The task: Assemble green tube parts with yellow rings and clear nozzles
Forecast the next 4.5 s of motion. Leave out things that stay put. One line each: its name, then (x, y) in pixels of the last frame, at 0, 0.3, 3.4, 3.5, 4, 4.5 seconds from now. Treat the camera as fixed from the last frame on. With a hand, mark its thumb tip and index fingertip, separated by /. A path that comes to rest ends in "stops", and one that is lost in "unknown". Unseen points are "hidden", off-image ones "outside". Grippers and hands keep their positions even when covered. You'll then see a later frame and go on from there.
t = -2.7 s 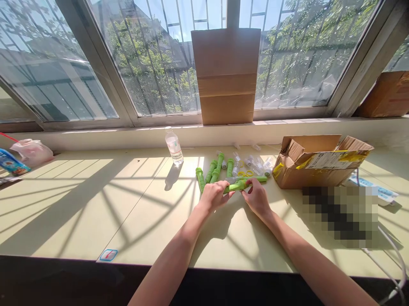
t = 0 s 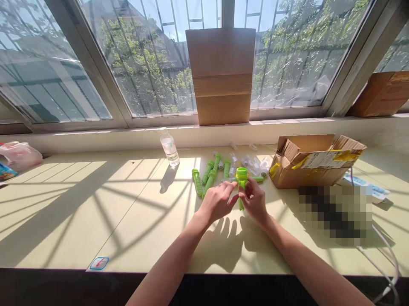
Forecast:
green tube with yellow ring: (242, 185) (232, 218) (227, 264) (227, 264) (227, 261) (230, 246)
right hand: (239, 187)/(241, 180) (235, 189)/(234, 184) (213, 226)/(225, 232) (213, 225)/(225, 232) (214, 224)/(224, 230) (221, 212)/(227, 221)

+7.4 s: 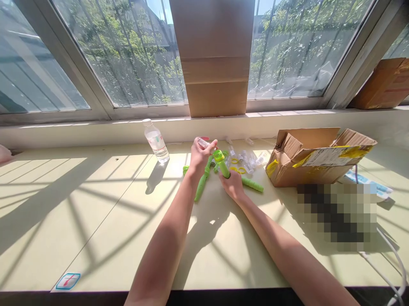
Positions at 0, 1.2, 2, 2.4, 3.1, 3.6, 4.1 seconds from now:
green tube with yellow ring: (223, 167) (219, 167) (221, 170) (224, 168) (233, 167) stops
clear nozzle with red insert: (203, 143) (211, 139) (217, 146) (222, 145) (240, 150) (236, 149) (232, 150)
clear plastic cap: hidden hidden hidden hidden hidden (212, 160) (213, 148)
left hand: (220, 139)/(209, 138) (226, 142)/(219, 151) (227, 152)/(223, 146) (232, 150)/(226, 151) (227, 163)/(229, 165) (226, 171)/(227, 171) (217, 146)/(216, 146)
right hand: (221, 169)/(226, 180) (212, 169)/(219, 176) (215, 170)/(218, 177) (215, 169)/(220, 180) (223, 167)/(226, 177) stops

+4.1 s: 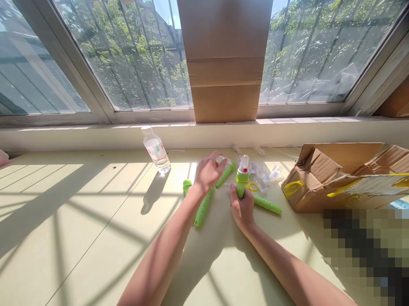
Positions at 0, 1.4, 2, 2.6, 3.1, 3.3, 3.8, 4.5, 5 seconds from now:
green tube with yellow ring: (242, 185) (223, 190) (223, 190) (223, 188) (223, 189) (224, 187) (227, 186) (223, 191) (227, 191)
clear plastic cap: (221, 161) (210, 166) (211, 165) (210, 163) (210, 164) (212, 164) (214, 162) (216, 175) (219, 174)
left hand: (226, 159)/(224, 158) (223, 169)/(215, 165) (221, 169)/(214, 164) (220, 167)/(215, 163) (220, 167)/(215, 162) (222, 169)/(216, 163) (225, 146)/(218, 153) (228, 148)/(217, 165) (227, 147)/(218, 160)
right hand: (231, 185)/(236, 198) (218, 193)/(225, 191) (217, 192)/(223, 188) (219, 192)/(224, 190) (219, 192)/(224, 190) (223, 190)/(222, 193) (226, 190)/(224, 186) (214, 194)/(224, 203) (223, 196)/(226, 202)

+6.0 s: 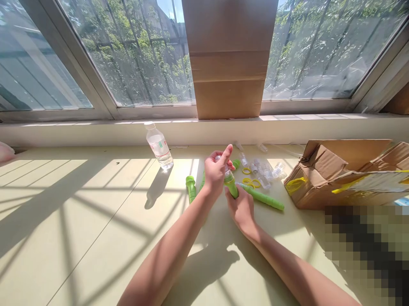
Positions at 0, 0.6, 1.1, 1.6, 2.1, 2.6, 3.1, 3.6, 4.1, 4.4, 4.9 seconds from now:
green tube with yellow ring: (232, 186) (225, 190) (230, 186) (223, 192) (227, 190) (224, 187) (223, 191) (230, 187) (224, 192) (222, 196) (233, 180)
clear plastic cap: (224, 167) (219, 173) (225, 168) (217, 173) (222, 171) (219, 169) (217, 174) (224, 169) (218, 174) (217, 176) (223, 162)
left hand: (235, 145)/(227, 159) (219, 144)/(217, 166) (231, 144)/(223, 163) (223, 146)/(217, 166) (237, 144)/(221, 163) (229, 147)/(222, 161) (231, 152)/(216, 167) (231, 147)/(222, 165) (228, 151)/(212, 169) (227, 147)/(214, 168) (232, 151)/(227, 159)
right hand: (227, 191)/(229, 198) (215, 198)/(226, 204) (227, 192)/(232, 199) (211, 203)/(225, 210) (217, 193)/(230, 202) (216, 197)/(229, 202) (211, 205)/(226, 208) (220, 192)/(228, 198) (210, 204)/(226, 209) (207, 207)/(224, 211) (231, 186)/(233, 190)

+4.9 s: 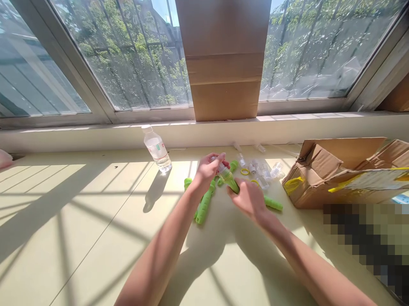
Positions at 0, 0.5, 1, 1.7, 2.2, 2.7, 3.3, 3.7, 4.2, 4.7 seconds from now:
green tube with yellow ring: (231, 181) (243, 192) (252, 194) (187, 166) (156, 187) (165, 191) (162, 194) stops
green tube with clear cap: (268, 202) (248, 197) (244, 201) (192, 164) (149, 192) (150, 194) (153, 191) stops
clear plastic cap: (220, 164) (229, 184) (246, 160) (184, 149) (171, 168) (178, 172) stops
ribbed green tube: (204, 206) (204, 206) (204, 206) (204, 206) (204, 206) (204, 206) (209, 190) (207, 192) (220, 194) (220, 192)
left hand: (229, 152)/(224, 160) (241, 171)/(231, 178) (239, 169)/(226, 168) (196, 170)/(192, 170) (172, 179)/(160, 176) (181, 175)/(168, 172) (219, 194)/(211, 192) (226, 205)/(221, 202) (228, 211)/(233, 206) (222, 206)/(227, 197)
right hand: (229, 187)/(232, 192) (257, 202)/(250, 200) (240, 191)/(243, 193) (242, 194)/(238, 191) (243, 197)/(238, 195) (243, 199)/(237, 198) (242, 199)/(237, 198) (243, 198)/(237, 196) (240, 196)/(236, 193) (243, 196)/(238, 192)

